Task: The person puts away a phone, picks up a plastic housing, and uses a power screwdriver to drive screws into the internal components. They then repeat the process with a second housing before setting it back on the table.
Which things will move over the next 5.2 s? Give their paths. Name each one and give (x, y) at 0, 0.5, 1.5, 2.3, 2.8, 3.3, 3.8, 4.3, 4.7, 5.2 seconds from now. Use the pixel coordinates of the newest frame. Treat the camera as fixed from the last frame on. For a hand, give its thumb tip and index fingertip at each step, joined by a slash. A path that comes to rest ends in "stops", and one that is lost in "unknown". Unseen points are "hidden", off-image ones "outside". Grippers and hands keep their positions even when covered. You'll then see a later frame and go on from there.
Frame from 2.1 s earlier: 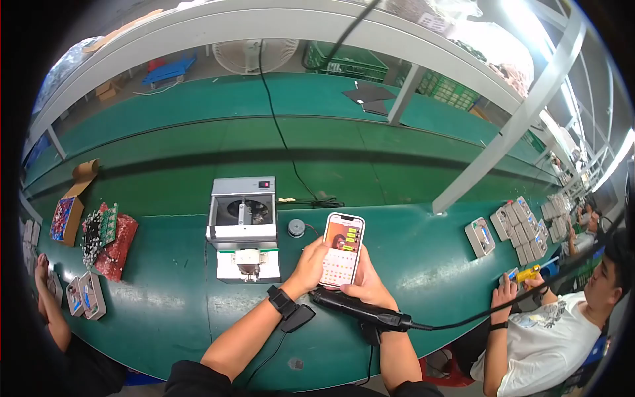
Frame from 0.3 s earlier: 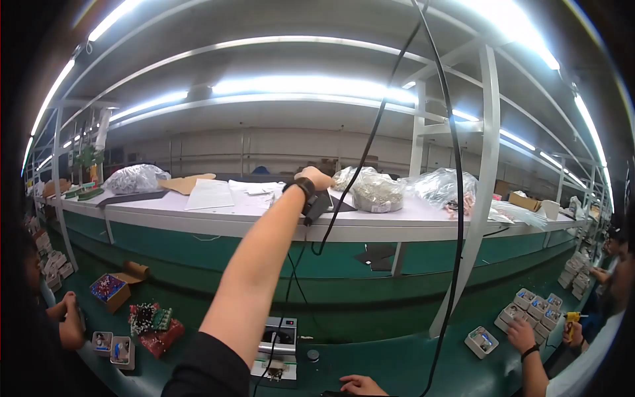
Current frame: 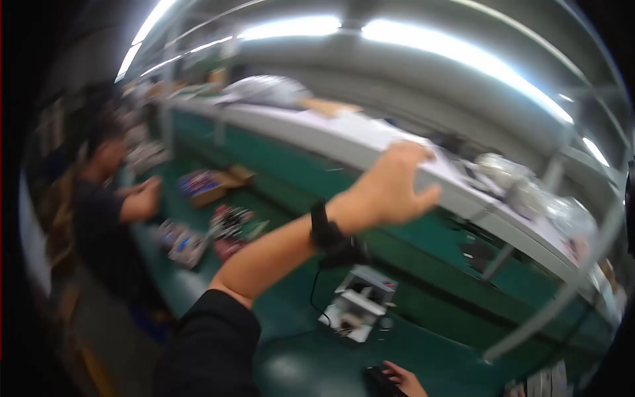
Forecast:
black power screwdriver: (382, 382) (367, 377) (410, 381) (409, 388) (402, 380) (407, 389) (409, 387) (412, 390) (403, 393) outside
white plastic housing with blue battery: (189, 248) (190, 250) (223, 284) (231, 288) (291, 328) (293, 333) (293, 334) stops
white plastic housing with blue battery: (169, 234) (168, 237) (203, 334) (219, 331) (281, 383) stops
left hand: (431, 192)/(426, 161) (182, 250)/(180, 245) (204, 326)/(203, 301) (217, 307)/(219, 303) (278, 349)/(282, 333) (286, 356)/(305, 344) (296, 344)/(306, 342) (298, 342)/(305, 339) (300, 344)/(309, 340) (299, 344)/(310, 341)
right hand: (387, 383)/(388, 364) (382, 382)/(381, 372) (411, 375)/(415, 373) (402, 383)/(411, 380) (384, 374)/(397, 376) (390, 379)/(400, 384) (397, 377)/(404, 381) (404, 380)/(409, 385) (395, 383)/(402, 386) (407, 396)/outside

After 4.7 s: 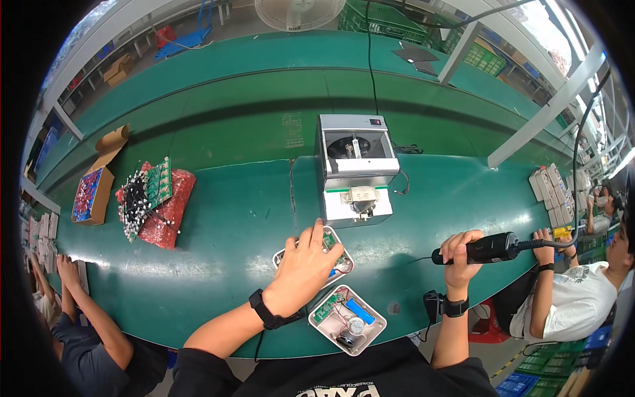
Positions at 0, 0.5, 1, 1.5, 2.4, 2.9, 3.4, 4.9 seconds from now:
black power screwdriver: (477, 251) (485, 260) (486, 261) (486, 260) (485, 259) hidden hidden (407, 211)
white plastic housing with blue battery: (315, 258) (317, 259) (319, 256) (320, 256) (320, 256) (322, 256) (322, 256) (328, 258)
right hand: (461, 243)/(464, 240) (480, 251)/(477, 249) (480, 254)/(476, 251) (481, 254)/(477, 250) (476, 254)/(473, 249) unknown

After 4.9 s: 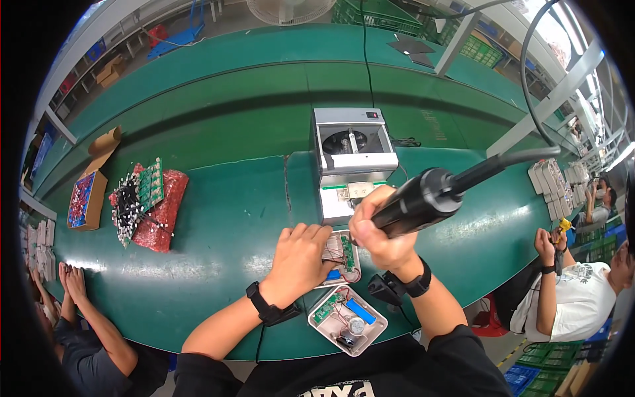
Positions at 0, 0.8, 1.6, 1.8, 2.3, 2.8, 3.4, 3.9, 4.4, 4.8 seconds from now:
black power screwdriver: (407, 208) (393, 201) (425, 225) (403, 239) (405, 249) (462, 229) (425, 167) (480, 276) (497, 303) (478, 299)
white plastic housing with blue battery: (325, 258) (328, 260) (323, 259) (323, 258) (321, 259) (302, 262) (220, 131) stops
white plastic housing with blue battery: (347, 320) (347, 320) (347, 320) (347, 320) (347, 320) (347, 320) (351, 323) (360, 313) (353, 308) (351, 307)
left hand: (331, 262)/(329, 235) (331, 262)/(331, 236) (330, 259)/(327, 231) (330, 258)/(326, 230) (331, 260)/(327, 229) (299, 260)/(303, 227) (334, 328)/(360, 288) (346, 294)/(363, 279) (345, 299)/(362, 286) (354, 294)/(357, 285)
right hand: (358, 218)/(370, 212) (347, 215)/(359, 210) (369, 235)/(382, 227) (352, 256)/(366, 246) (353, 262)/(368, 254) (421, 229)/(422, 222) (372, 178)/(387, 175) (446, 290)/(443, 271) (470, 324)/(465, 300) (436, 314)/(440, 294)

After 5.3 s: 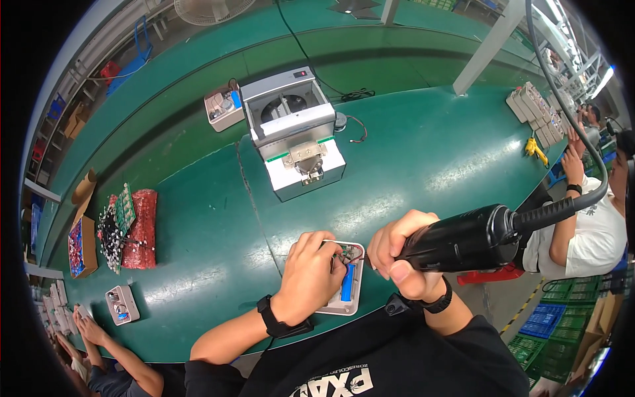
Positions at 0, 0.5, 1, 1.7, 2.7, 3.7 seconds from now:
black power screwdriver: (451, 243) (449, 243) (453, 246) (405, 233) (382, 94) hidden
white plastic housing with blue battery: (330, 277) (331, 277) (333, 277) (330, 276) (317, 257) (304, 250)
left hand: (337, 261)/(337, 252) (337, 264)/(336, 253) (337, 264)/(333, 255) (337, 261)/(334, 258) (309, 237)/(311, 218) (315, 229)/(312, 213)
right hand: (379, 268)/(397, 248) (374, 268)/(392, 247) (374, 271)/(394, 247) (343, 251)/(360, 236) (296, 129)/(319, 121) unknown

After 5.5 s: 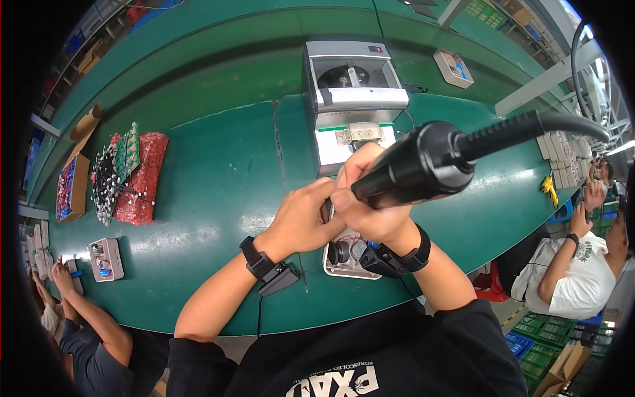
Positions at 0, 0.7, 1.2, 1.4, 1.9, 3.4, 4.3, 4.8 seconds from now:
black power screwdriver: (405, 173) (400, 170) (447, 341) (449, 352) (467, 357) (473, 108) (405, 140) (460, 141)
white plastic housing with blue battery: (353, 244) (354, 241) (287, 247) (241, 168) (273, 52) stops
white plastic housing with blue battery: (105, 259) (105, 259) (105, 259) (105, 259) (110, 261) (318, 221) (311, 221) (314, 226)
left hand: (341, 213)/(342, 198) (342, 217)/(344, 201) (282, 225)/(300, 215) (217, 163)/(222, 151) (108, 226)/(100, 223) (288, 198)/(293, 194) stops
right hand: (330, 192)/(352, 178) (333, 192)/(352, 181) outside/(500, 383) outside/(497, 391) outside/(514, 391) (429, 94)/(420, 99) (350, 151)/(358, 147) (415, 128)/(410, 124)

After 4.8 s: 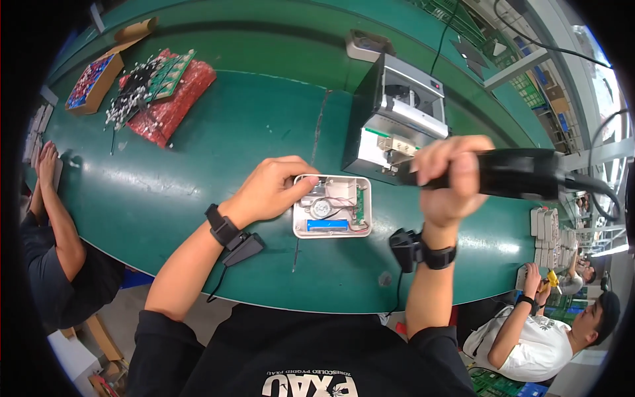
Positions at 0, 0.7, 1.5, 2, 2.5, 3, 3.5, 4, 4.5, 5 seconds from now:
black power screwdriver: (484, 173) (452, 221) (442, 224) (449, 223) (460, 234) (457, 231) (506, 188) (492, 136) (473, 155) (508, 188)
white plastic housing with blue battery: (332, 206) (326, 205) (325, 203) (322, 202) (251, 119) (269, 27) stops
white plastic housing with blue battery: hidden hidden (98, 174) (98, 174) (98, 174) (98, 172) (183, 201) (238, 191) (323, 215) (321, 211)
left hand: (309, 179)/(311, 177) (311, 182)/(313, 178) (309, 183)/(315, 180) (297, 183)/(304, 177) (227, 129)/(233, 120) (104, 171)/(95, 166) (190, 226)/(163, 185) (255, 229)/(224, 169) (307, 253)/(329, 203) (320, 243)/(331, 217)
right hand: (456, 151)/(450, 149) (423, 217)/(419, 206) (413, 227)/(411, 212) (437, 228)/(426, 215) (453, 229)/(444, 218) (430, 223)/(432, 216) (464, 162)/(464, 162) (445, 121)/(448, 129) (431, 148)/(433, 157) (461, 166)/(464, 170)

